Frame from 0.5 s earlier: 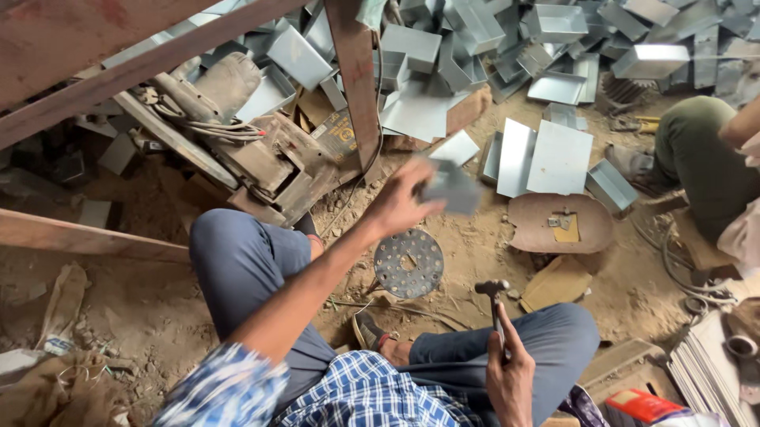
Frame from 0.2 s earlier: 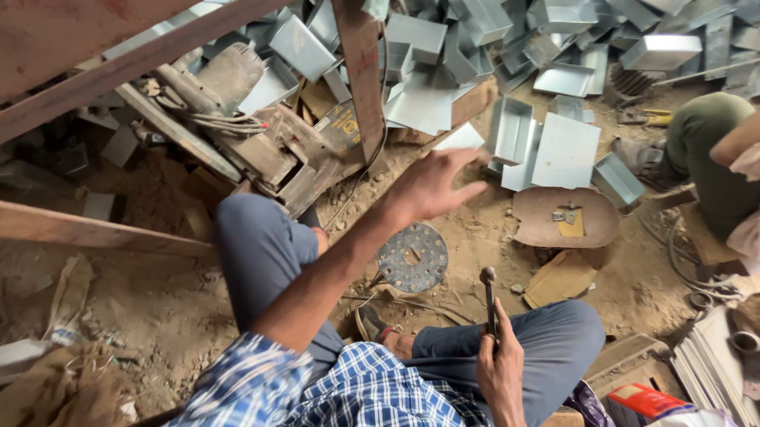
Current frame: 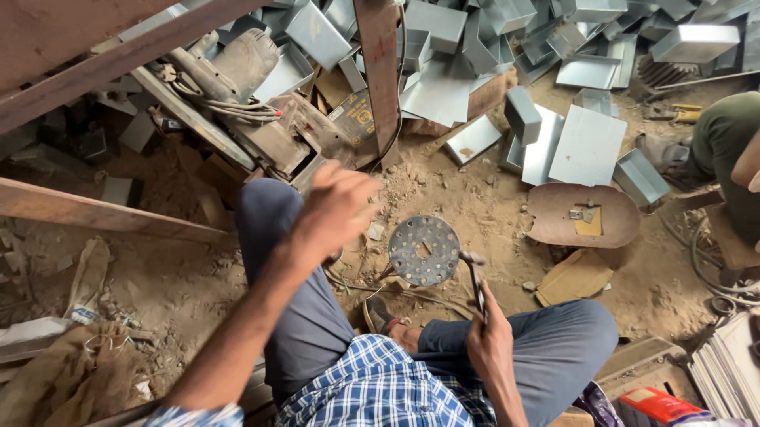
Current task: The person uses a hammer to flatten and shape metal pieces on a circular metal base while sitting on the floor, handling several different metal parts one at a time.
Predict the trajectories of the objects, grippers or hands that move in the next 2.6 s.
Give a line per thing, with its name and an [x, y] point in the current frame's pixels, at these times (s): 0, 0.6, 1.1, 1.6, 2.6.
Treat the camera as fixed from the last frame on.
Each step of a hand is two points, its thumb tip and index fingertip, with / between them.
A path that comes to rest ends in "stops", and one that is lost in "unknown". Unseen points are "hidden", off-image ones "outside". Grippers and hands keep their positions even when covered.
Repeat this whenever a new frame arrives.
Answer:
small galvanized metal box: [522, 115] [507, 114] stops
small dark hammer: [476, 286] [434, 243] [434, 258] stops
left hand: [381, 210]/[382, 186] [318, 203]/[312, 195] [318, 205]/[308, 201] [320, 204]/[310, 200] [534, 401]/[599, 349]
right hand: [481, 316]/[488, 282] [449, 256]/[450, 223] [581, 228]/[553, 193] [418, 259]/[404, 240] [469, 179]/[470, 164]

